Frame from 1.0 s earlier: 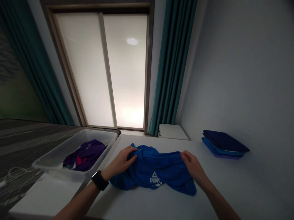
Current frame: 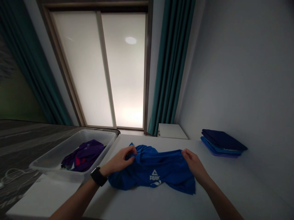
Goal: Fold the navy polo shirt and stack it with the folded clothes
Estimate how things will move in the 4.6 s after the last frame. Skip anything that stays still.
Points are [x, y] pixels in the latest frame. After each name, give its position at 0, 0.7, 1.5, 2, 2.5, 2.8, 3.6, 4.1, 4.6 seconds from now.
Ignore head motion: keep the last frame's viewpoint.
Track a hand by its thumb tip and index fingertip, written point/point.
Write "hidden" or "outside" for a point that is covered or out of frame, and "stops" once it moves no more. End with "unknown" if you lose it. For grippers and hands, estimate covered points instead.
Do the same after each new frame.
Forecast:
blue T-shirt with white PEAK logo: [154, 169] [152, 166] [149, 169] [154, 180] [160, 174] [162, 170] [147, 166] [153, 119] [155, 129]
left hand: [134, 158]/[135, 156] [134, 145]/[132, 148] [135, 143]/[135, 144] [148, 150]/[144, 150] [152, 162]/[146, 168] [161, 181]/[155, 180] [147, 148]/[146, 151] [147, 116]/[148, 115] [137, 121]/[137, 121]
right hand: [182, 150]/[185, 158] [180, 154]/[181, 159] [171, 167]/[170, 175] [150, 155]/[141, 149] [167, 136]/[166, 136] [172, 133]/[171, 132] [177, 145]/[176, 150] [169, 120]/[166, 120] [173, 125]/[171, 126]

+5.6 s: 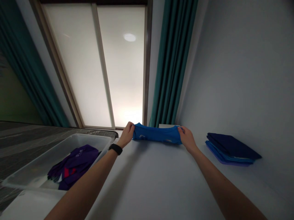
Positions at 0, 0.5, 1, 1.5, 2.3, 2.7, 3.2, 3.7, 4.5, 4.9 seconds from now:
blue T-shirt with white PEAK logo: [156, 134] [155, 160] [152, 152] [147, 165] [152, 158] [152, 143] [155, 140] [156, 155] [158, 167] [160, 172]
left hand: [134, 125]/[134, 128] [134, 180]/[139, 174] [136, 163]/[138, 164] [145, 186]/[150, 185] [136, 156]/[138, 162] [141, 131]/[138, 134] [138, 136]/[138, 138] [134, 170]/[137, 172] [138, 198]/[139, 200] [141, 211]/[142, 217]
right hand: [178, 126]/[178, 131] [179, 185]/[174, 183] [180, 147]/[174, 146] [159, 166]/[153, 157] [182, 153]/[180, 148] [172, 126]/[170, 126] [176, 140]/[173, 138] [180, 175]/[170, 166] [187, 201]/[178, 187] [195, 211]/[182, 198]

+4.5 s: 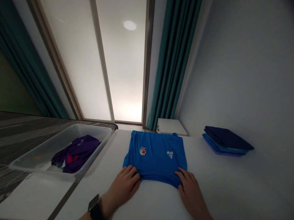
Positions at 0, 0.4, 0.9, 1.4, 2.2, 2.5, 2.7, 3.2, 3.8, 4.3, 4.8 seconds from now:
blue T-shirt with white PEAK logo: [156, 155] [158, 160] [159, 159] [159, 160] [159, 157] [159, 158] [160, 159] [159, 159] [159, 158] [158, 158] [162, 158]
left hand: [138, 180]/[138, 183] [140, 191]/[141, 196] [128, 149]/[131, 148] [131, 151]/[131, 149] [120, 143]/[117, 146] [116, 144]/[118, 142] [118, 147]/[116, 146] [118, 142]/[117, 143] [116, 148]/[120, 144] [112, 142]/[114, 143] [113, 152]/[114, 149]
right hand: [182, 184]/[175, 173] [189, 192]/[177, 182] [172, 179]/[168, 174] [147, 155]/[142, 152] [145, 160]/[141, 155] [145, 161]/[141, 156] [145, 161]/[141, 156] [145, 160]/[141, 156] [145, 160]/[141, 156] [138, 155]/[136, 149] [144, 156]/[142, 151]

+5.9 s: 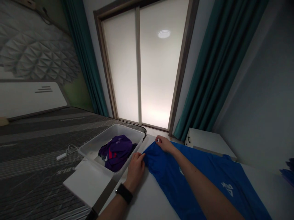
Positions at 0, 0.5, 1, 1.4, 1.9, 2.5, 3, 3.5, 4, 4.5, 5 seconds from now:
blue T-shirt with white PEAK logo: [202, 180] [201, 180] [202, 179] [201, 182] [198, 183] [196, 185] [193, 184] [196, 181] [190, 180] [186, 177] [188, 178]
left hand: [142, 160]/[147, 155] [157, 176]/[162, 169] [160, 168]/[162, 159] [168, 171]/[165, 156] [175, 166]/[179, 158] [171, 163]/[167, 152] [168, 151]/[168, 144] [169, 147]/[166, 140] [164, 145]/[160, 138] stops
right hand: [158, 142]/[156, 142] [162, 150]/[158, 143] [180, 166]/[179, 156] [181, 173]/[180, 161] [206, 172]/[202, 162] [245, 205]/[251, 195] [220, 171]/[216, 162] [225, 170]/[230, 164] [215, 170]/[216, 160] [208, 160]/[206, 153] [223, 165]/[228, 160]

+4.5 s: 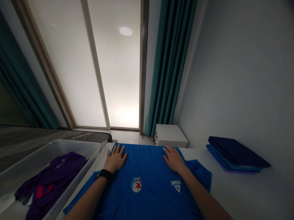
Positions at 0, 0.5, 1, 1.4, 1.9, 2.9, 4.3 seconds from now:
left hand: [126, 153]/[124, 146] [125, 153]/[122, 146] [125, 153]/[123, 146] [157, 163]/[158, 153] [171, 154]/[170, 149] [172, 154]/[169, 147] [195, 190]/[193, 176]
right hand: [164, 155]/[164, 148] [175, 155]/[179, 149] [176, 163]/[183, 157] [175, 169]/[181, 162] [181, 165]/[181, 162] [184, 147]/[185, 145] [211, 186]/[208, 180]

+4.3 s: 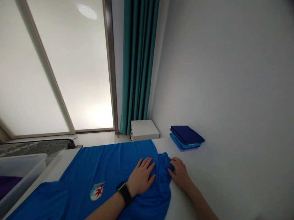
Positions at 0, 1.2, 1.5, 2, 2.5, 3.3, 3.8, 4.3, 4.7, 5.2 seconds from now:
left hand: [156, 175]/[156, 163] [168, 215]/[169, 179] outside/[171, 189] [174, 203]/[174, 198] [169, 205]/[173, 205] [169, 207]/[173, 207] [167, 205]/[172, 206] [170, 211]/[173, 211] outside/[181, 211] outside/[179, 218]
right hand: [169, 168]/[168, 163] [176, 159]/[174, 159] [177, 162]/[174, 158] [177, 167]/[177, 167] [178, 160]/[178, 163] [175, 157]/[178, 159] [179, 158]/[180, 162] [180, 160]/[177, 159] [181, 165]/[177, 161] [184, 165]/[178, 160]

